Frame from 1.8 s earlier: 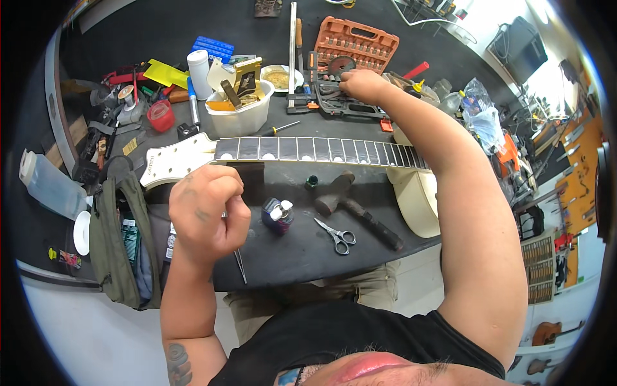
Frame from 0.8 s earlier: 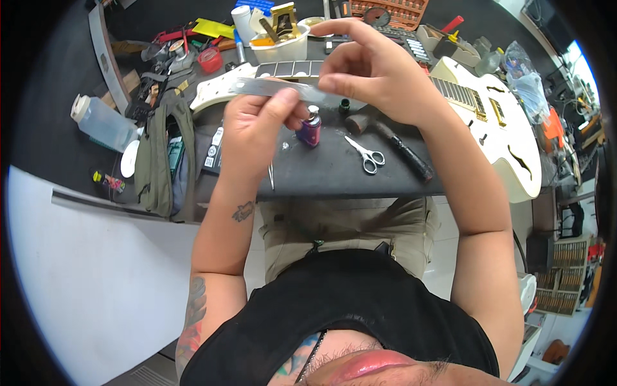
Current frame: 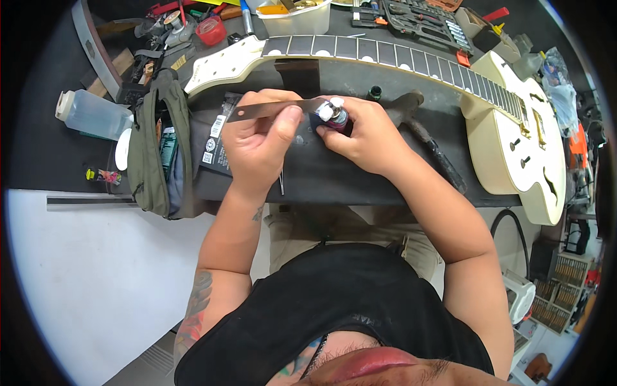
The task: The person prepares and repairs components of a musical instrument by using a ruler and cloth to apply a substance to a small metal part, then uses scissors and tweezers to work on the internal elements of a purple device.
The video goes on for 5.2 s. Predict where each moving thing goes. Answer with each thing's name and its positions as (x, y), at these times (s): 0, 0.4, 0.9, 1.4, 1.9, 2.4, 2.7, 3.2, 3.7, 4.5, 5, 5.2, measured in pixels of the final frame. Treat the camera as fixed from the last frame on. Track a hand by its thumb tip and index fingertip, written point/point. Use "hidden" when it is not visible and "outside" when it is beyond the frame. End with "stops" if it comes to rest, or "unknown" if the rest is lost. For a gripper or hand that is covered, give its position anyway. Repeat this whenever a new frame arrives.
flat steel blade with a hole: (275, 108) (286, 129) (276, 126) (258, 85) (282, 85) (276, 88) (279, 84) (281, 84) (280, 80) (280, 83) (279, 81) (277, 77)
left hand: (293, 112)/(292, 108) (307, 120)/(301, 115) (296, 120)/(291, 113) (283, 93)/(261, 68) (305, 101)/(297, 85) (302, 103)/(299, 85) (302, 101)/(299, 82) (303, 101)/(298, 81) (299, 101)/(294, 80) (299, 98)/(301, 80) stops

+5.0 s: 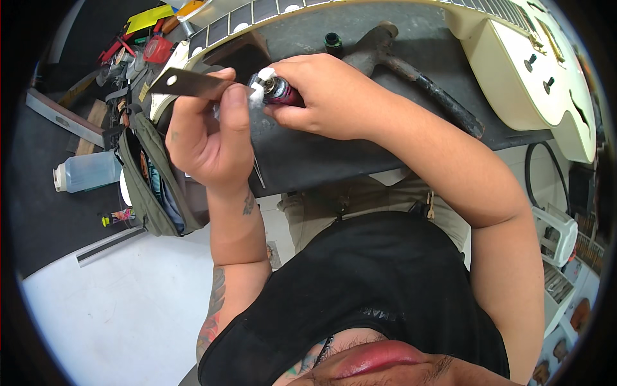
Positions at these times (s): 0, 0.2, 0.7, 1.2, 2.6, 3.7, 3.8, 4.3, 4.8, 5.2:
flat steel blade with a hole: (199, 85) (195, 82) (193, 81) (186, 91) (210, 87) (193, 93) (198, 88) (197, 88) (198, 87) (194, 93)
left hand: (227, 90)/(214, 74) (224, 89)/(217, 72) (224, 87)/(219, 73) (220, 90)/(216, 76) (234, 93)/(231, 79) (225, 91)/(221, 77) stops

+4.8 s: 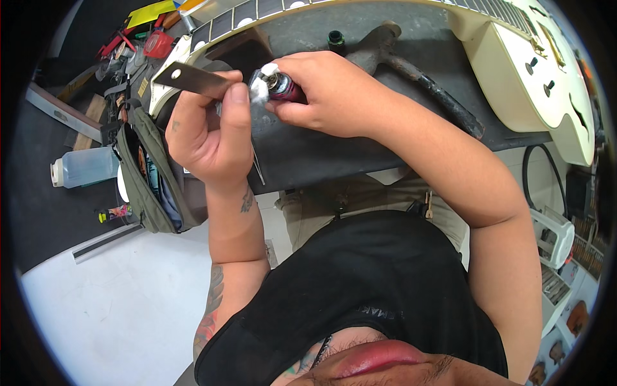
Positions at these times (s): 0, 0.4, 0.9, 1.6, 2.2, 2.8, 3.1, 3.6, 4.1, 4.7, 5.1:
flat steel blade with a hole: (201, 81) (197, 87) (195, 93) (196, 96) (205, 90) (206, 95) (207, 99) (203, 95) stops
purple vape device with cotton wick: (279, 85) (278, 86) (278, 86) (279, 85) (280, 86) (289, 95) (289, 92) stops
left hand: (225, 87)/(223, 73) (225, 86)/(223, 71) (229, 85)/(225, 72) (227, 91)/(225, 78) (228, 92)/(225, 77) (240, 95)/(232, 84) (243, 102)/(236, 92) (243, 99)/(236, 91) (242, 100)/(238, 90) (237, 96)/(232, 87) (238, 96)/(233, 86)
right hand: (274, 108)/(273, 86) (274, 108)/(274, 86) (276, 107)/(274, 87) (273, 108)/(273, 86) (277, 108)/(277, 85) (290, 116)/(265, 87) (288, 114)/(266, 86) (289, 113)/(267, 85) stops

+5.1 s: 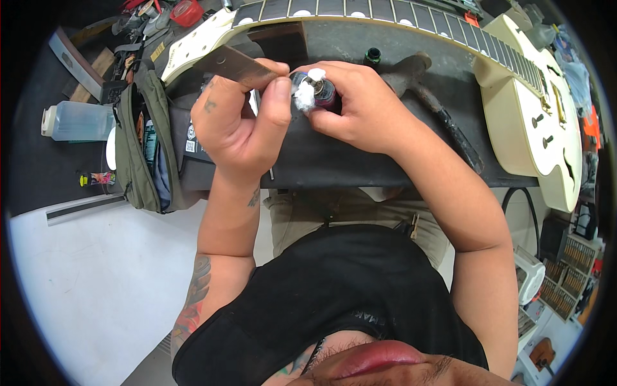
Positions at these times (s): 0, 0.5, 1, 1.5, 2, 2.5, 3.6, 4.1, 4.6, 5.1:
flat steel blade with a hole: (243, 70) (237, 65) (235, 64) (239, 63) (243, 65) (245, 66) (257, 63) (258, 63) (252, 65) (250, 70)

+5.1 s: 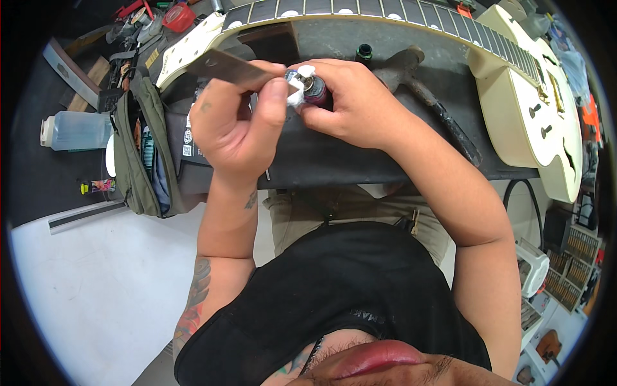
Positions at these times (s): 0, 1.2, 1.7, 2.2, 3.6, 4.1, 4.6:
flat steel blade with a hole: (240, 72) (201, 72) (230, 72) (231, 72) (238, 71) stops
purple vape device with cotton wick: (309, 88) (320, 101) (320, 94) stops
left hand: (275, 83)/(273, 77) (229, 72)/(229, 64) (262, 84)/(260, 71) (258, 85)/(256, 79) (261, 89)/(263, 84) stops
right hand: (309, 109)/(292, 79) (311, 122)/(314, 94) (311, 113)/(320, 87) stops

